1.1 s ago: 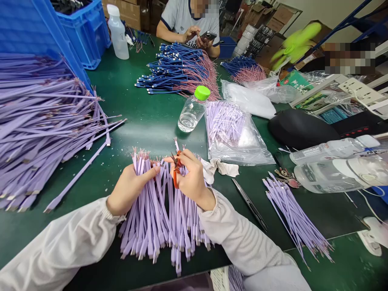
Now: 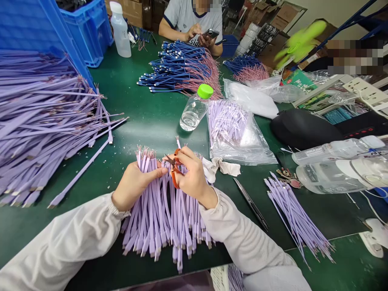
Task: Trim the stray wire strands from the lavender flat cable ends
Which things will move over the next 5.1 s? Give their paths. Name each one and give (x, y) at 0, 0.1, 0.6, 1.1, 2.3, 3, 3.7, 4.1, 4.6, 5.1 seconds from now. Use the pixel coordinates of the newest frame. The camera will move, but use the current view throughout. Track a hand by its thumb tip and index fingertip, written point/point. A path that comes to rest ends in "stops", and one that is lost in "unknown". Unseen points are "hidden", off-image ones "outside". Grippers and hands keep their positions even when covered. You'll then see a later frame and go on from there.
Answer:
orange-handled scissors: (175, 164) (177, 164) (175, 160) (181, 165) (184, 161) (179, 162) (170, 175) stops
left hand: (170, 167)/(165, 167) (170, 167)/(165, 167) (170, 167)/(166, 168) (166, 165)/(163, 166) (167, 163)/(165, 163) (168, 163)/(164, 166) (164, 160)/(160, 165) stops
right hand: (174, 164)/(164, 162) (175, 163)/(165, 162) (169, 161)/(168, 161) (187, 162)/(184, 162) (177, 158)/(166, 155) (175, 160)/(167, 160) (157, 180)/(166, 195) (155, 182)/(164, 195) (154, 179)/(162, 192) (155, 183)/(161, 193)

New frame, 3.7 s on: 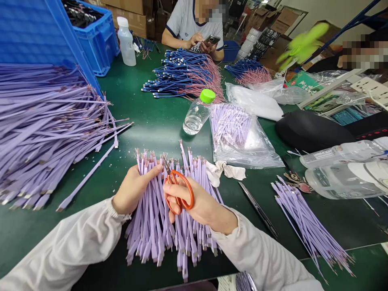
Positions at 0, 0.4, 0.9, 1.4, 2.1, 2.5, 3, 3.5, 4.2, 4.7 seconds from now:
orange-handled scissors: (173, 179) (173, 179) (172, 180) (172, 180) (186, 160) (181, 156) (178, 156) (178, 166) (181, 160) (176, 166)
left hand: (168, 164)/(164, 169) (168, 164)/(164, 170) (168, 164)/(163, 170) (168, 164)/(164, 167) (169, 167)/(165, 167) (171, 170)/(164, 172) (172, 169)/(172, 171) (172, 173)/(165, 172) (170, 172)/(162, 174) (168, 171)/(163, 173)
right hand: (161, 184)/(170, 199) (159, 186)/(168, 199) (158, 183)/(166, 196) (159, 187)/(165, 197) (175, 165)/(171, 162) (175, 160)/(168, 157) (173, 159)/(177, 164) (175, 167)/(166, 165) (179, 161)/(172, 162) (177, 165)/(164, 163)

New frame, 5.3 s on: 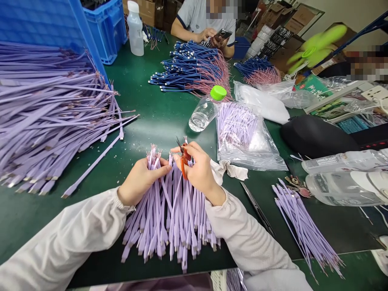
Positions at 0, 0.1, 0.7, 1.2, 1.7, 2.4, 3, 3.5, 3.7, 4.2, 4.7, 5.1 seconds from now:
orange-handled scissors: (184, 156) (182, 155) (183, 155) (188, 153) (185, 156) (187, 155) (187, 162) (188, 164) (188, 164) (185, 151) (183, 158) (182, 157)
left hand: (174, 166)/(168, 169) (175, 167)/(169, 169) (175, 167)/(170, 170) (177, 172)/(169, 169) (179, 170)/(169, 169) (179, 168)/(172, 166) (174, 159)/(169, 160) stops
right hand: (178, 156)/(173, 156) (174, 156)/(172, 159) (176, 159)/(173, 161) (184, 156)/(180, 154) (182, 157)/(172, 156) (172, 155)/(174, 159) (193, 166)/(191, 167) (191, 166)/(192, 171) (193, 166)/(194, 171) (176, 158)/(173, 153) (180, 159)/(171, 153) (179, 160)/(169, 153)

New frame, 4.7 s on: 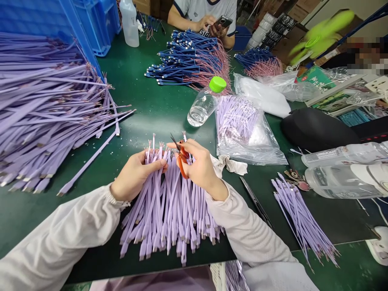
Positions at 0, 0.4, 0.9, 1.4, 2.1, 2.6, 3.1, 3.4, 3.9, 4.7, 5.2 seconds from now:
orange-handled scissors: (181, 154) (179, 153) (175, 156) (167, 160) (170, 166) (169, 166) (178, 157) (182, 151) (178, 155) (179, 150) (186, 146)
left hand: (171, 160)/(165, 157) (171, 158)/(164, 156) (167, 156)/(159, 154) (163, 157)/(160, 150) (163, 153)/(158, 145) (164, 153)/(159, 145) (166, 153)/(159, 152) (167, 153)/(162, 152) (165, 151)/(165, 153) (171, 158)/(166, 156) (174, 177)/(171, 166)
right hand: (178, 155)/(168, 149) (176, 155)/(167, 148) (175, 159)/(164, 145) (172, 159)/(162, 148) (155, 174)/(165, 184) (155, 173)/(165, 183) (163, 162)/(168, 166) (176, 153)/(169, 142) (175, 156)/(166, 151) (174, 153)/(166, 144) (175, 148)/(178, 154)

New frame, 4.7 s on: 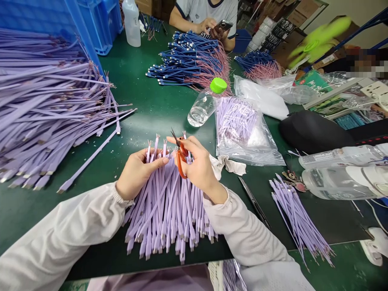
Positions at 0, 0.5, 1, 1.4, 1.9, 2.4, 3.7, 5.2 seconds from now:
orange-handled scissors: (180, 150) (187, 146) (184, 154) (190, 154) (186, 155) (185, 153) (183, 156) (187, 149)
left hand: (172, 157)/(167, 155) (174, 176)/(172, 165) (173, 160)/(171, 159) (174, 161)/(168, 161) (176, 163)/(169, 162) (176, 162)/(166, 161) (173, 157)/(163, 166) (169, 154)/(169, 151)
right hand: (175, 152)/(167, 144) (176, 147)/(179, 153) (182, 152)/(175, 153) (185, 153)/(175, 151) (184, 156)/(180, 161) (183, 156)/(176, 158) (178, 154)/(171, 154) (170, 155)/(171, 156)

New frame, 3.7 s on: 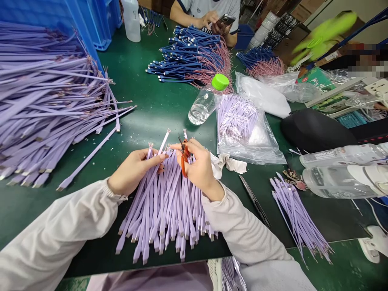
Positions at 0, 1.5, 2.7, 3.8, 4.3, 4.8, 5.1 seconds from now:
orange-handled scissors: (184, 154) (187, 147) (201, 144) (194, 152) (192, 144) (184, 163) (185, 163)
bunch of lavender flat cables: (147, 196) (146, 193) (132, 205) (153, 181) (156, 186) (157, 181) (157, 182)
left hand: (173, 155)/(163, 164) (170, 152)/(169, 149) (141, 178)/(135, 167) (172, 166)/(165, 167) (181, 174)/(170, 174) (178, 158)/(170, 160) (179, 161)/(171, 163)
right hand: (178, 152)/(171, 152) (170, 153)/(171, 154) (195, 149)/(197, 155) (181, 154)/(176, 154) (177, 147)/(177, 151) (196, 164)/(187, 159) (200, 162)/(192, 161)

